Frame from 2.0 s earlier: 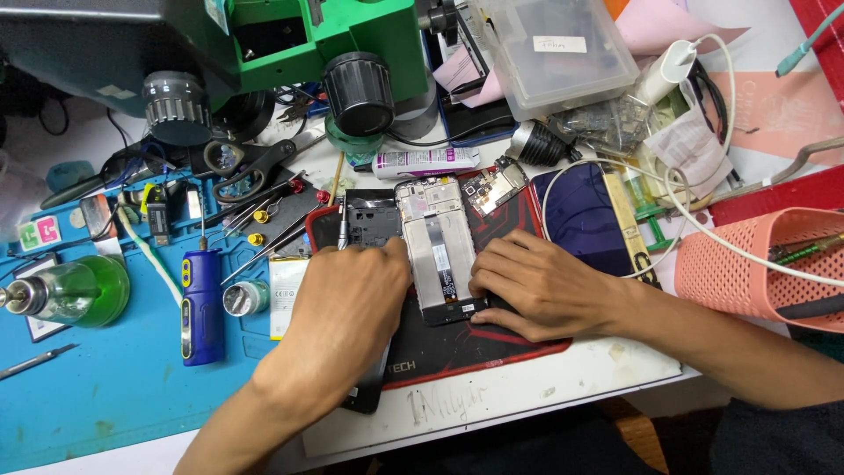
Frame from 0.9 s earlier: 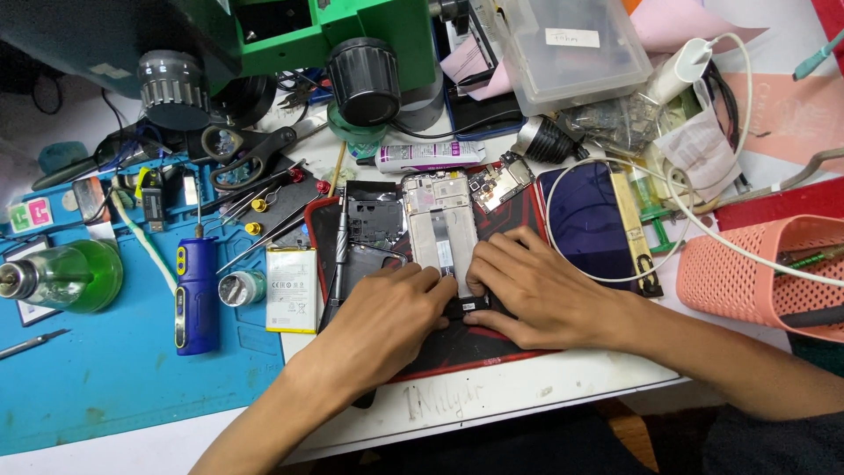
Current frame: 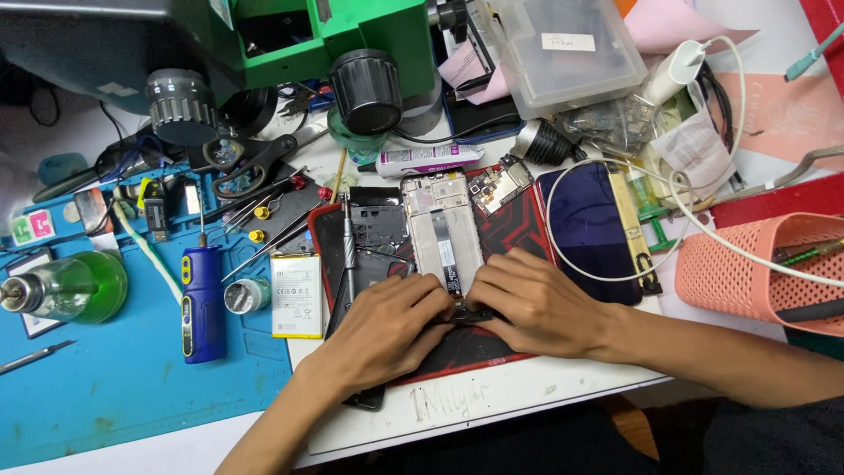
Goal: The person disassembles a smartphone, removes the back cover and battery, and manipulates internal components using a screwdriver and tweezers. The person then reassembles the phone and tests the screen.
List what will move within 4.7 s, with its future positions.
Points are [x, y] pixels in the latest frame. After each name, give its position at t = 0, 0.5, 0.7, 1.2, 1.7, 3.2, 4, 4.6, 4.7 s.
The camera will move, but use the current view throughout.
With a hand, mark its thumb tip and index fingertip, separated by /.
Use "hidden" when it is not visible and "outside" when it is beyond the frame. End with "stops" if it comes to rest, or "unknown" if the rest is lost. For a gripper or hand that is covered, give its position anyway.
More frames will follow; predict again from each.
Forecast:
smartphone body with black screen: [443, 244] [442, 251] [442, 251] [445, 250] [449, 252] [451, 254] [456, 247] [464, 260] [484, 267]
small black speaker module: [464, 314] [401, 296] [399, 303] hidden hidden hidden hidden [402, 298] [402, 298]
left hand: [449, 319]/[439, 315] [397, 279]/[411, 276] [378, 265]/[389, 257] [441, 309]/[445, 307] [441, 307]/[444, 298] [449, 304]/[444, 300] [457, 311]/[445, 295] [477, 354]/[491, 349] [484, 362]/[502, 352]
right hand: [474, 311]/[479, 302] [471, 302]/[465, 306] [473, 307]/[462, 315] [483, 313]/[464, 323] [487, 317]/[474, 329] [475, 324]/[471, 299] [492, 294]/[502, 275] [492, 323]/[448, 263] [492, 330]/[450, 261]

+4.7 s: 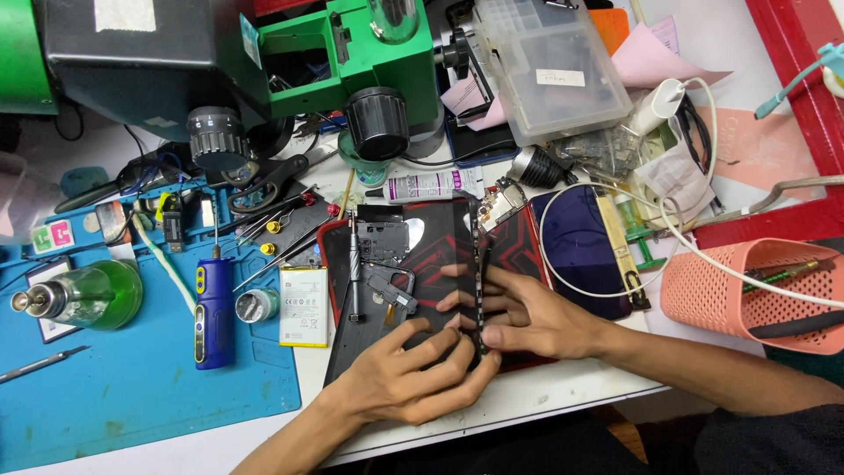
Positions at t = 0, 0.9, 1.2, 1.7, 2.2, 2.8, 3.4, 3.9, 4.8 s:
smartphone body with black screen: [477, 277] [473, 282] [474, 271] [476, 271] [477, 273] [478, 270] [467, 263] stops
thin glossy dark plastic sheet: [386, 237] [386, 237] [386, 237] [386, 237] [405, 232] [383, 220] [407, 262] stops
left hand: [475, 367]/[493, 357] [441, 309]/[439, 287] [430, 304]/[432, 300] [395, 260]/[381, 245] [409, 246]/[402, 226] [354, 180]/[351, 173] [414, 242]/[423, 244] [427, 254]/[430, 263] [427, 261]/[432, 268]
right hand: [483, 337]/[446, 272] [480, 322]/[460, 285] [480, 312]/[468, 275] [485, 315]/[468, 261] [485, 315]/[465, 266] [482, 297]/[467, 260] [468, 286]/[454, 234] [475, 264]/[465, 218] [475, 269]/[460, 226]

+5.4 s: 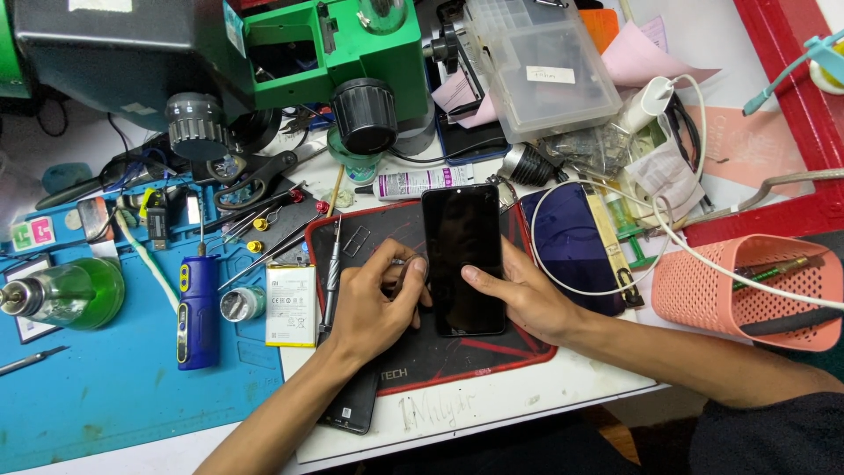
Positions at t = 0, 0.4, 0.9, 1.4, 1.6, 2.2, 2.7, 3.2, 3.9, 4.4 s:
right hand: [468, 275]/[452, 233] [464, 273]/[450, 229] [464, 279]/[450, 233] [454, 298]/[450, 229] [455, 299]/[451, 230] [454, 297]/[449, 235] [455, 294]/[448, 240] [461, 291]/[451, 252] [462, 283]/[457, 239] [455, 298]/[452, 234]

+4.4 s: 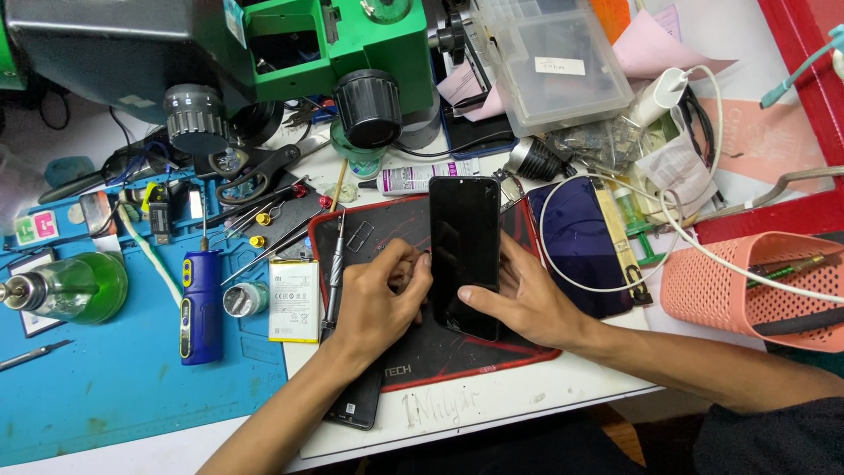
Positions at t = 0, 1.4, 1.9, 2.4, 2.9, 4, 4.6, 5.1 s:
right hand: [459, 295]/[457, 230] [461, 293]/[456, 231] [469, 288]/[458, 246] [467, 290]/[456, 247] [466, 291]/[454, 248] [466, 281]/[457, 243] stops

